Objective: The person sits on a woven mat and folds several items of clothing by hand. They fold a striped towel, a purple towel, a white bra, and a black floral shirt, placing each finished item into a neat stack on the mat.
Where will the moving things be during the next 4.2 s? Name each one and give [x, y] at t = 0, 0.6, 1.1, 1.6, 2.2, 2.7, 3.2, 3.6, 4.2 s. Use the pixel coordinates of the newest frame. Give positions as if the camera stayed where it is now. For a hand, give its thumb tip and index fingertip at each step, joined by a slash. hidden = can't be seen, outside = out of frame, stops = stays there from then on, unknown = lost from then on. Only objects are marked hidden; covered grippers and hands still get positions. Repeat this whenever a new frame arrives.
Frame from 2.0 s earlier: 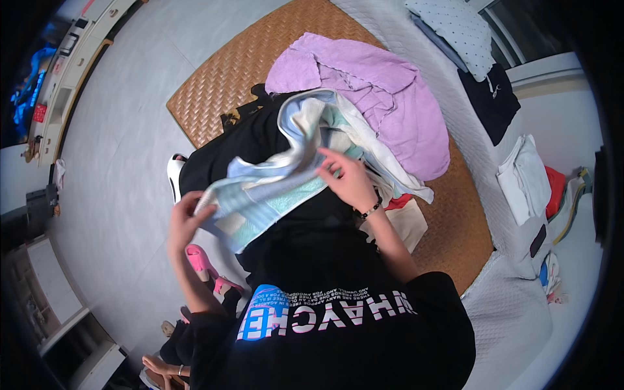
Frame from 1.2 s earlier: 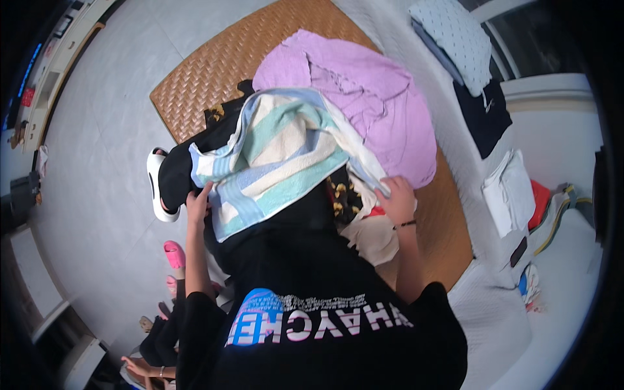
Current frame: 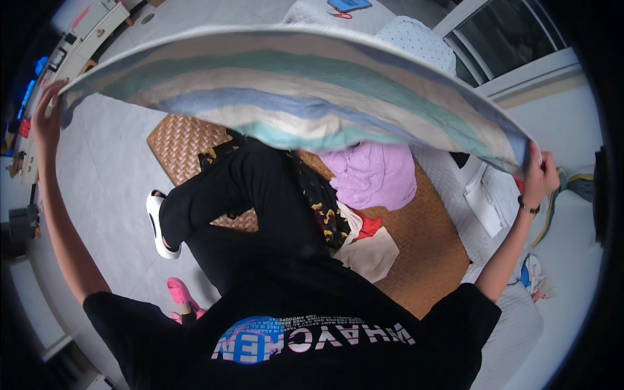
striped towel: [297, 88] [289, 207] [329, 163] [321, 202] [335, 210] [361, 205] [350, 211] [323, 219] [262, 215]
left hand: [56, 100]/[62, 87] [98, 240]/[101, 230] [361, 248]/[377, 243] [328, 194]/[328, 183] [388, 173]/[383, 167] [414, 169]/[420, 162] [378, 168]/[388, 162] [348, 184]/[355, 164] [117, 240]/[83, 227]
right hand: [526, 142]/[532, 157] [354, 278]/[357, 276] [399, 199]/[373, 185] [362, 234]/[362, 228] [403, 183]/[408, 183] [411, 180]/[418, 173] [389, 183]/[399, 177] [363, 188]/[372, 182] [341, 233]/[343, 224]

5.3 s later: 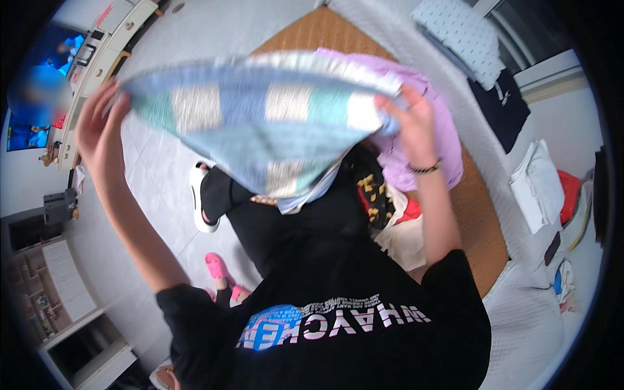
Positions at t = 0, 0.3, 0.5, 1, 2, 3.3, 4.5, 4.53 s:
striped towel: [268, 122] outside outside [332, 147] [335, 174] outside [325, 204] [324, 203]

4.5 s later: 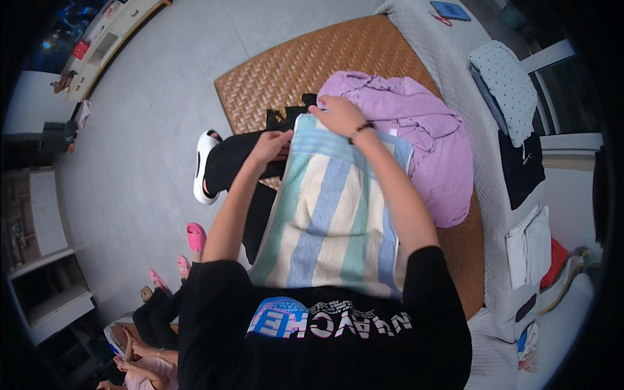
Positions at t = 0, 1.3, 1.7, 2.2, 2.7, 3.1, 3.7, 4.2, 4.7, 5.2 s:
striped towel: [331, 207] [326, 198] [336, 199] [335, 192] [327, 193] [323, 190] [318, 190] [324, 81] [417, 10] [402, 63]
left hand: [290, 132]/[290, 141] [297, 107]/[305, 91] [283, 138]/[288, 120] [234, 166]/[233, 149] [207, 189]/[205, 175] [210, 198]/[207, 183] [210, 188]/[208, 173] [153, 56]/[149, 42] unknown
right hand: [312, 114]/[321, 106] [314, 112]/[319, 104] [357, 151]/[360, 134] [391, 149]/[391, 142] [379, 147]/[375, 136] [346, 120]/[341, 120] [350, 126]/[347, 125] [467, 45]/[461, 23] unknown

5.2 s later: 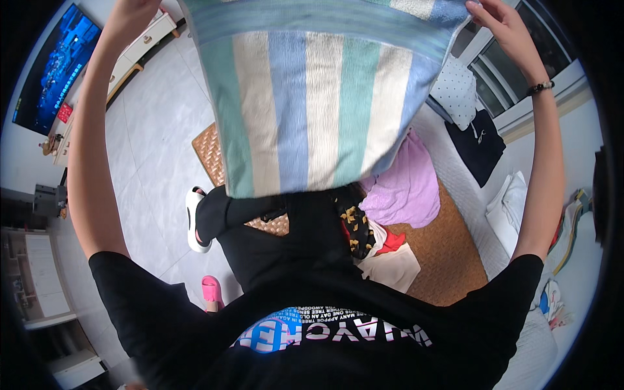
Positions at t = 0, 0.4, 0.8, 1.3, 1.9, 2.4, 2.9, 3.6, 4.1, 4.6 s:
striped towel: [317, 97] [304, 180] [302, 262] [311, 260] [312, 257] [311, 211] [311, 177] [308, 202] stops
left hand: outside [170, 259]/[183, 248] [196, 258]/[201, 252] [243, 241]/[245, 240] [254, 233]/[256, 232] [228, 186]/[231, 179] [230, 222]/[238, 215] [276, 182]/[274, 166] [274, 243]/[278, 232] [259, 248]/[268, 240]
right hand: [469, 7]/[467, 10] [468, 219]/[457, 211] [421, 244]/[415, 234] [376, 219]/[372, 218] [361, 225]/[359, 221] [390, 197]/[390, 190] [390, 215]/[384, 209] [333, 184]/[333, 167] [363, 237]/[358, 228] [376, 234]/[375, 232]

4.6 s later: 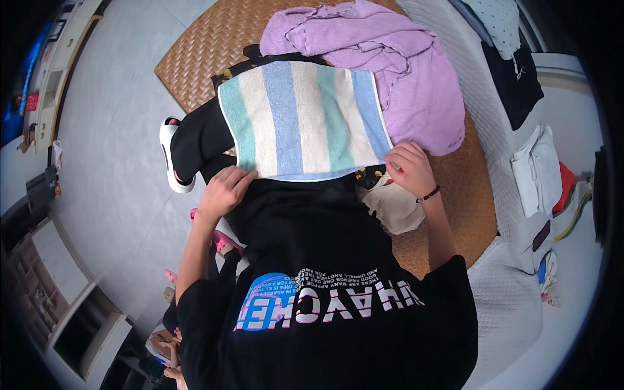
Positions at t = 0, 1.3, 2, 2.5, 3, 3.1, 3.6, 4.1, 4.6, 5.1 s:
striped towel: [304, 122] [305, 125] [323, 121] [321, 125] [283, 123] [277, 127] [272, 127] [275, 128] [283, 131] [285, 134]
left hand: [245, 183]/[254, 173] [250, 134]/[236, 134] [371, 97]/[379, 70] [375, 82]/[382, 72] [232, 105]/[243, 105] [240, 117]/[246, 109] [233, 119]/[237, 115] [247, 129]/[234, 137] [258, 141]/[258, 137] [258, 138]/[259, 128]
right hand: [390, 162]/[390, 160] [357, 95]/[355, 80] [375, 90]/[372, 78] [384, 143]/[382, 119] [247, 141]/[259, 130] [240, 145]/[251, 135] [253, 142]/[254, 136] [292, 131]/[305, 125] [307, 128]/[310, 127] [308, 150]/[308, 129]

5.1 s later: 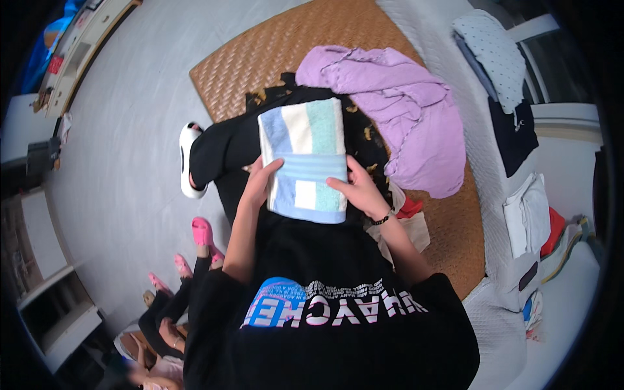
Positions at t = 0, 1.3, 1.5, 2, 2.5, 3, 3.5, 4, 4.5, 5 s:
striped towel: [305, 161] [488, 209] [505, 224] [527, 262] [526, 270] [526, 270] [526, 270] [526, 270] [526, 270] hidden
purple towel: [400, 102] [400, 102] [400, 102] [400, 102] [400, 102] [415, 119] [362, 143] [340, 154] [376, 71] outside
left hand: [281, 160]/[282, 152] [481, 218]/[484, 203] [505, 226]/[505, 217] [532, 257]/[537, 250] [468, 244]/[476, 249] [408, 172]/[419, 165] [230, 242]/[233, 240] [323, 130]/[311, 110] outside unknown
right hand: [328, 178]/[329, 159] [461, 242]/[471, 244] [444, 240]/[455, 241] [439, 237]/[450, 237] [440, 243]/[450, 244] [456, 245]/[464, 246] [421, 161]/[426, 157] [397, 140]/[408, 142] [554, 69]/[554, 74] unknown

